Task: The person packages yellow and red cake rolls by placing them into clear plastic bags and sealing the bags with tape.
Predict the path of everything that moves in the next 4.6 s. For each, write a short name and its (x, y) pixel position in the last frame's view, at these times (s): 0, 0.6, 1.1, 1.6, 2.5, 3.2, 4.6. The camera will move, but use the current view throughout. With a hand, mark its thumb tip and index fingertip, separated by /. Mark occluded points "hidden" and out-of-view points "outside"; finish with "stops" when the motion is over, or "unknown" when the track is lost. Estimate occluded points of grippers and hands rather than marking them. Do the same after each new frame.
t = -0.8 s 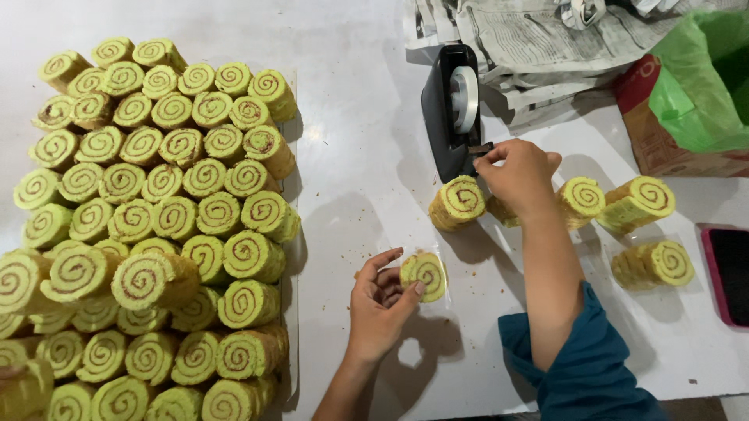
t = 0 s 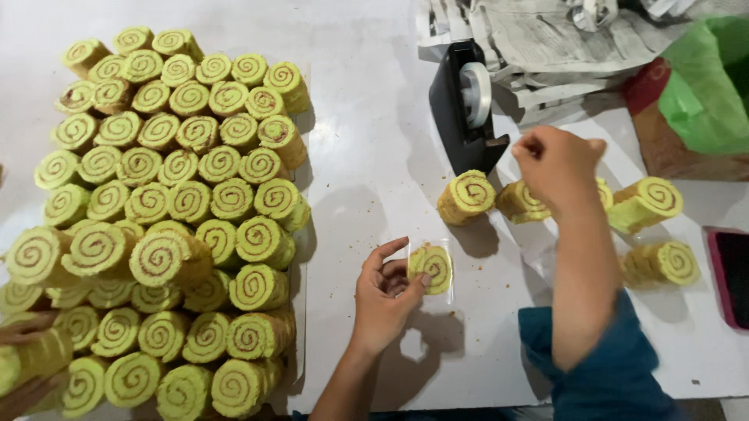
yellow cake roll slice in clear plastic bag: (429, 269) (425, 263) (425, 261) (436, 270) (694, 264) (678, 263) (685, 260)
left hand: (426, 276)/(407, 243) (430, 279)/(410, 242) (429, 279)/(410, 241) (434, 289)/(405, 246) (416, 276)/(409, 254) stops
right hand: (518, 146)/(518, 157) (446, 270)/(432, 252) (432, 269)/(423, 233) (446, 279)/(453, 267) (707, 262)/(715, 257) (685, 254)/(676, 266) (622, 276)/(681, 246)

